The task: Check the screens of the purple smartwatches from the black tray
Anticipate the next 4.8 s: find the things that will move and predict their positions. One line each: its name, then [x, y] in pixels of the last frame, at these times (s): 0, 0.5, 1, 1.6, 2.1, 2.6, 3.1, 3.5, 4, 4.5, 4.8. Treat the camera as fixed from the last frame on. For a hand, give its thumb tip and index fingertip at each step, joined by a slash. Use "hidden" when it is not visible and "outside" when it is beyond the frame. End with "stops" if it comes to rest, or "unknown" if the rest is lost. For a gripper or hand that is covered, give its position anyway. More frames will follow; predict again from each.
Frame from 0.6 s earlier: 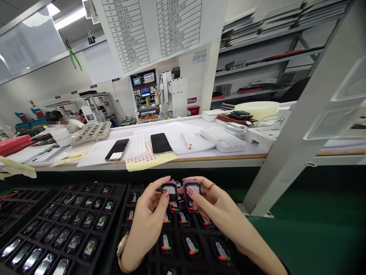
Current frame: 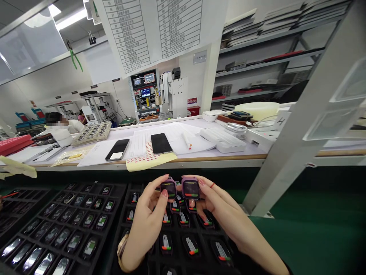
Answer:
purple smartwatch: [168, 189] [167, 189] [166, 188] [167, 189] [167, 188] [166, 188] [160, 193] [161, 195] [174, 200] [178, 202] [184, 206]
purple smartwatch: [190, 188] [190, 189] [186, 188] [187, 188] [189, 188] [189, 188] [183, 206] [178, 224] [174, 230] stops
clear screen protector film: hidden hidden hidden hidden hidden hidden hidden hidden hidden [178, 201] [190, 208]
left hand: [168, 188]/[168, 177] [171, 195]/[166, 176] [170, 193]/[165, 175] [172, 197]/[167, 176] [172, 196]/[167, 176] [172, 196]/[166, 176] [168, 203]/[159, 176] [166, 205]/[158, 176] [186, 220]/[171, 180] [189, 222]/[176, 183] [186, 218]/[188, 191]
right hand: [197, 177]/[182, 178] [196, 178]/[183, 179] [185, 193]/[179, 177] [185, 192]/[180, 178] [185, 189]/[181, 178] [187, 188]/[180, 178] [180, 216]/[177, 195] [182, 237]/[170, 214] [193, 213]/[188, 211] [195, 212]/[186, 218] [204, 207]/[203, 216]

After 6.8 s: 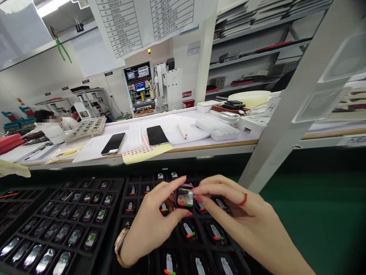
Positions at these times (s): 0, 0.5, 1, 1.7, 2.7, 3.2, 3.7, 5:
purple smartwatch: [185, 197] [185, 197] [185, 198] [186, 197] [183, 194] [192, 199] [191, 198] [186, 197]
clear screen protector film: [188, 195] [218, 183] [187, 197] [186, 199] [183, 194] hidden hidden hidden
left hand: [188, 210]/[189, 177] [188, 208]/[187, 176] [192, 212]/[188, 176] [189, 210]/[189, 176] [188, 209]/[184, 175] [197, 215]/[195, 186] [196, 214]/[190, 181] [196, 215]/[183, 179]
right hand: [202, 193]/[195, 199] [227, 178]/[226, 176] [196, 194]/[192, 201] [196, 194]/[189, 203] [199, 188]/[182, 184] [198, 182]/[192, 191] [197, 183]/[188, 185] [205, 206]/[186, 172]

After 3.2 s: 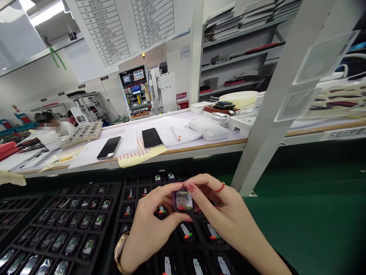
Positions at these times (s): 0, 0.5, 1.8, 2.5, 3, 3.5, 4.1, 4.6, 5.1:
purple smartwatch: [184, 200] [182, 199] [177, 198] [178, 197] [179, 197] [180, 201] [180, 199] [179, 197] [176, 193]
left hand: [190, 215]/[186, 187] [189, 214]/[181, 182] [188, 216]/[174, 181] [187, 213]/[179, 180] [188, 212]/[179, 181] [189, 215]/[182, 183] [187, 211]/[181, 181] [186, 210]/[180, 177] [181, 207]/[171, 176]
right hand: [188, 183]/[183, 192] [187, 184]/[179, 186] [196, 206]/[176, 174] [188, 204]/[173, 172] [189, 198]/[174, 176] [189, 206]/[177, 181] [188, 196]/[175, 180] [183, 192]/[172, 178] [181, 208]/[170, 173]

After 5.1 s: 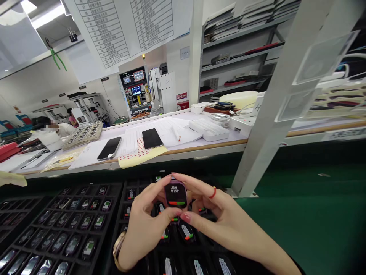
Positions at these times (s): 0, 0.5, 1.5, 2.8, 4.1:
purple smartwatch: [176, 194] [160, 188] [153, 218] [153, 218] hidden
purple smartwatch: [158, 179] [158, 179] [158, 179] [157, 178] [153, 195]
purple smartwatch: [172, 177] [172, 177] [172, 177] [167, 176] [184, 183]
left hand: [181, 207]/[171, 176] [162, 198]/[158, 173] [153, 196]/[150, 188] [162, 174]/[160, 173] [164, 195]/[156, 177]
right hand: [181, 209]/[170, 174] [186, 210]/[173, 175] [227, 186]/[209, 172] [163, 174]/[165, 173] [183, 185]/[174, 170]

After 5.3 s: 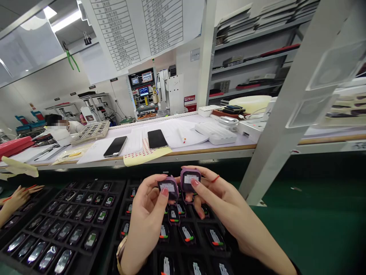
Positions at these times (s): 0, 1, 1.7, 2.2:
purple smartwatch: [168, 189] [168, 188] [165, 186] [160, 185]
left hand: [169, 187]/[166, 177] [166, 189]/[165, 176] [164, 185]/[165, 176] [165, 187]/[158, 175]

